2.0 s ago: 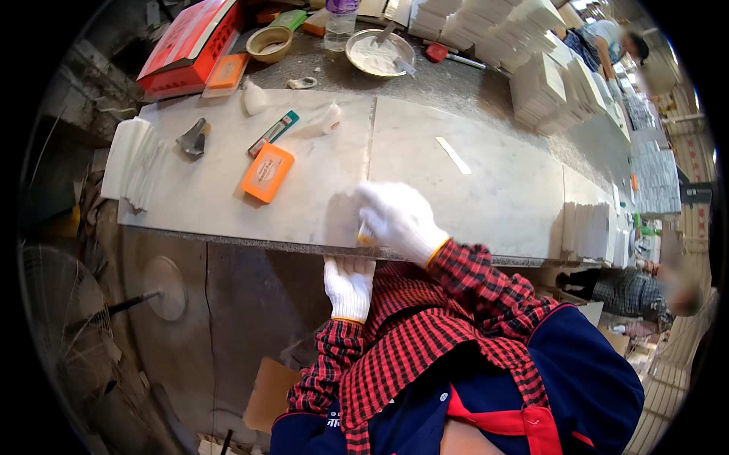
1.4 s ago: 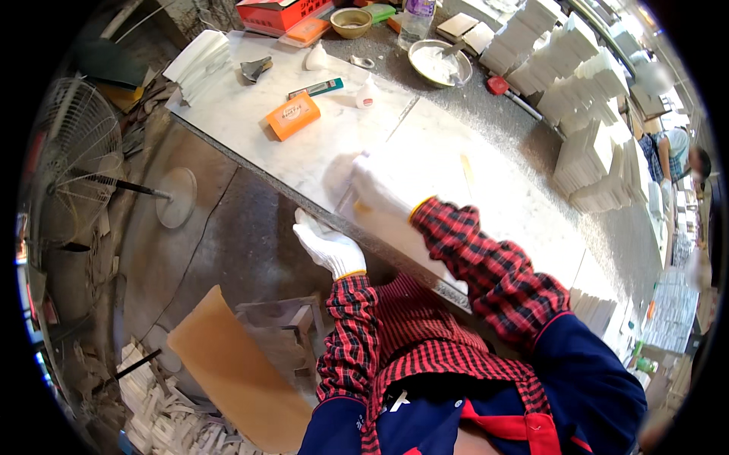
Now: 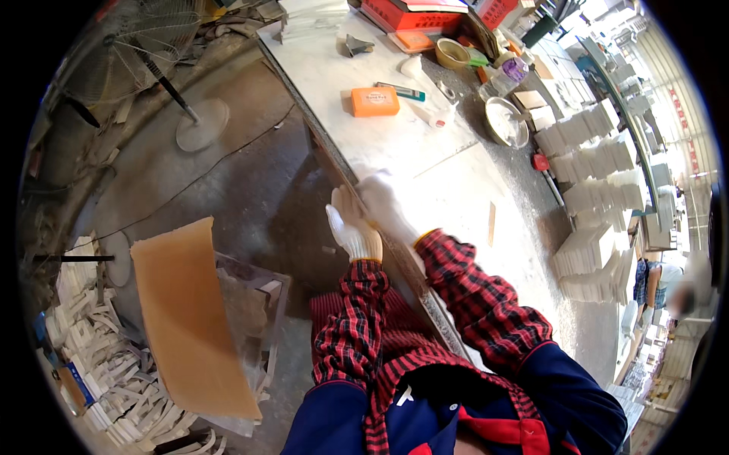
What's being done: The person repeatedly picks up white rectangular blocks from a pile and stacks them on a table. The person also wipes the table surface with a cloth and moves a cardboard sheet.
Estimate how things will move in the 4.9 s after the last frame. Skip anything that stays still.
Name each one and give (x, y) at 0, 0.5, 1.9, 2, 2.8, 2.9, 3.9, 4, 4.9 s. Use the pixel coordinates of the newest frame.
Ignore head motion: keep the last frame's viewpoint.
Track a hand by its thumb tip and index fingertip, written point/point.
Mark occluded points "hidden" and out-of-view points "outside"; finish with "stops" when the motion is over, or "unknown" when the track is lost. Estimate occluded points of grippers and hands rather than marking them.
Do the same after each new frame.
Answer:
white cloth with yellow trim: (370, 200) (409, 191) hidden hidden hidden hidden (478, 349) (466, 350) (361, 287)
left hand: (325, 208)/(335, 190) (329, 206)/(339, 188) (336, 208)/(351, 188) (333, 211)/(349, 194) (346, 209)/(362, 192) (349, 206)/(365, 189) (386, 267)/(399, 265) (392, 266)/(403, 265) (317, 307)/(320, 292)
right hand: (367, 200)/(368, 194) (415, 187)/(418, 184) (365, 224)/(365, 222) (364, 222)/(362, 213) (374, 215)/(372, 213) (364, 227)/(359, 222) (497, 342)/(505, 335) (485, 348)/(496, 341) (369, 279)/(373, 263)

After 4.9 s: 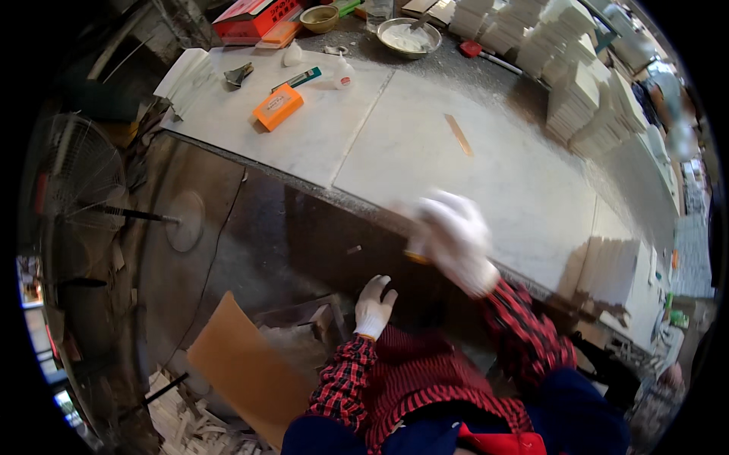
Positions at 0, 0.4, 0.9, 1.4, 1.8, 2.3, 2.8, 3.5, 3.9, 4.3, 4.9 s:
white cloth with yellow trim: (423, 237) (443, 250) (409, 114) (339, 162) (475, 186) (583, 218) (481, 212) (479, 220) (479, 224) (493, 198) (409, 70)
small white glue bottle: (343, 74) (343, 74) (343, 74) (343, 74) (343, 74) (343, 74) (343, 74) hidden hidden hidden (325, 74)
left hand: (392, 292)/(386, 278) (358, 295)/(356, 282) (334, 314)/(334, 303) (329, 290)/(332, 279) (341, 293)/(344, 284) (447, 225)/(451, 207) (471, 158)/(489, 148) (389, 94)/(390, 70) (403, 82)/(401, 56) (390, 59)/(383, 35) (335, 86)/(318, 63)
right hand: (425, 226)/(420, 208) (445, 244)/(442, 239) (412, 113)/(409, 110) (333, 196)/(332, 193) (490, 311)/(490, 310) (583, 216)/(583, 206) (487, 235)/(480, 233) (423, 225)/(424, 228) (472, 226)/(464, 218) (483, 196)/(477, 189) (415, 68)/(403, 61)

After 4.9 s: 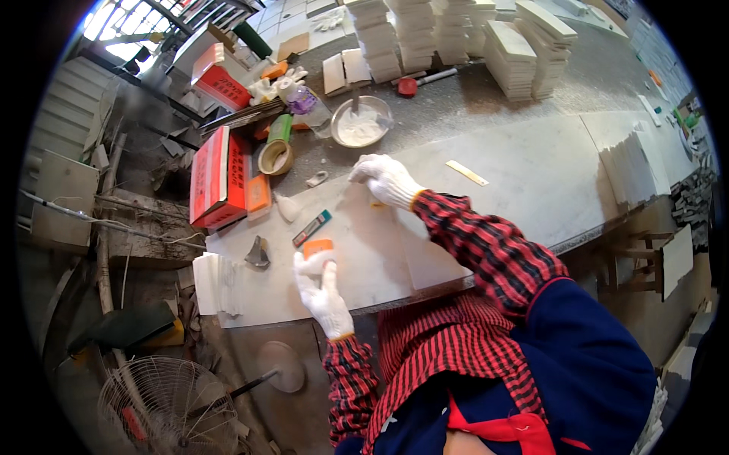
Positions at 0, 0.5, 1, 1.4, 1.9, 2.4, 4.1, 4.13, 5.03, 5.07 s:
white cloth with yellow trim: (367, 185) (391, 264) (552, 314) (573, 254) (594, 240) (554, 174) hidden hidden hidden hidden
small white glue bottle: (317, 262) (326, 216) (328, 186) (327, 186) (339, 189) stops
left hand: (332, 265)/(300, 253) (336, 221)/(309, 205) (339, 190)/(319, 176) (335, 190)/(310, 178) (335, 213)/(299, 208) (340, 316)/(321, 312) (383, 432)/(389, 430) (382, 432)/(388, 429) outside outside
right hand: (369, 179)/(355, 182) (401, 277)/(396, 282) (544, 319)/(538, 320) (576, 254)/(568, 244) (600, 243)/(589, 249) (551, 184)/(544, 183) (281, 411)/(281, 406) (283, 415)/(284, 411) (299, 439)/(298, 437) (299, 438)/(298, 437)

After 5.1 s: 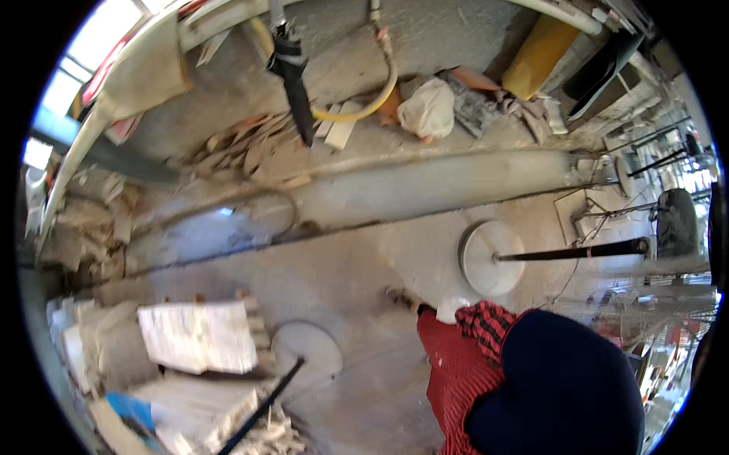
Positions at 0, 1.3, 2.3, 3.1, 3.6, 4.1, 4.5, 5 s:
wooden stool with worn top: outside outside outside (476, 448) (482, 433) (473, 426) stops
left hand: (426, 434)/(420, 430) (545, 414)/(541, 412) (553, 443)/(561, 436) outside (547, 454)/(552, 445) (595, 438)/(593, 432) (592, 447)/(588, 442) outside
right hand: (447, 323)/(450, 321) outside outside outside outside outside outside outside

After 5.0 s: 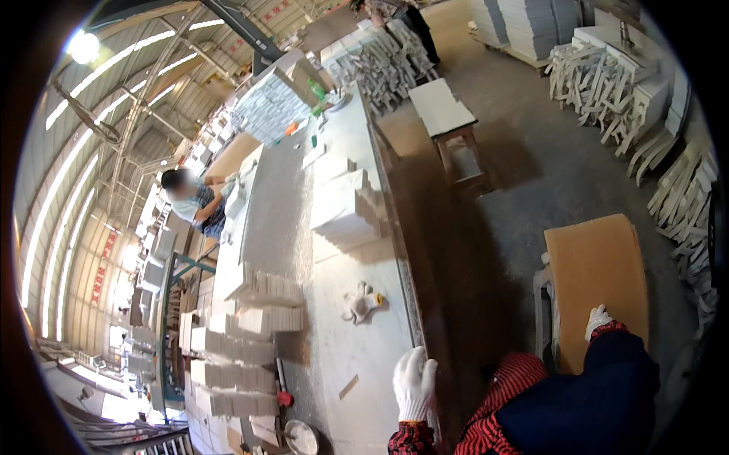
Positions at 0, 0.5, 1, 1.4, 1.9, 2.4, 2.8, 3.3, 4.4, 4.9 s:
brown cardboard sheet: (598, 290) (599, 282) (609, 287) (610, 286) (627, 299) (627, 299) hidden hidden hidden hidden
left hand: (433, 361)/(422, 349) (379, 308)/(380, 294) (442, 248)/(440, 242) (525, 169)/(525, 168) (532, 112)/(531, 116) (591, 101)/(591, 106) (610, 90)/(610, 96) (638, 90)/(638, 96) (646, 95)/(644, 102) (652, 96)/(650, 104)
right hand: (591, 332)/(598, 312) (585, 317)/(591, 311) (590, 309)/(591, 312) (586, 305)/(589, 309) (554, 305)/(552, 311) (608, 215)/(609, 223) (632, 125)/(631, 129) (657, 109)/(653, 110) (643, 114)/(640, 109) (640, 106)/(638, 112)

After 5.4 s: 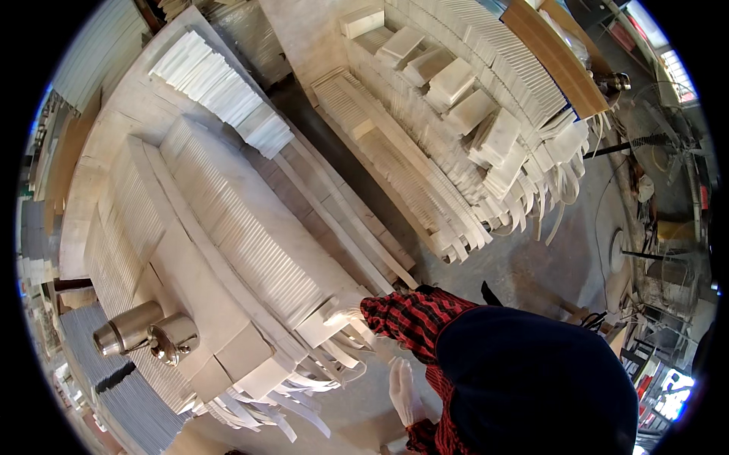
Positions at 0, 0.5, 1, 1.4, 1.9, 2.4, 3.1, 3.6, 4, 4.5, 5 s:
small stack of white rectangular tiles: (326, 320) (382, 333) (399, 372) (417, 413) (434, 426) (435, 425) (432, 424) (436, 423) (439, 412) (432, 407) (437, 398)
left hand: (403, 368)/(404, 360) (399, 364)/(401, 353) (390, 413)/(383, 389) outside/(401, 440) outside/(412, 444) (416, 453)/(412, 437) (415, 454)/(411, 437) (418, 452)/(412, 436) (423, 442)/(420, 425) (417, 441)/(411, 426) (421, 436)/(416, 420)
right hand: (326, 322)/(332, 314) (386, 337)/(376, 337) (414, 394)/(399, 385) (448, 426)/(419, 412) (341, 315)/(308, 286) (324, 291)/(293, 281) (316, 299)/(291, 279) (319, 301)/(286, 280) (321, 303)/(293, 276) (326, 289)/(295, 264) (326, 285)/(288, 262)

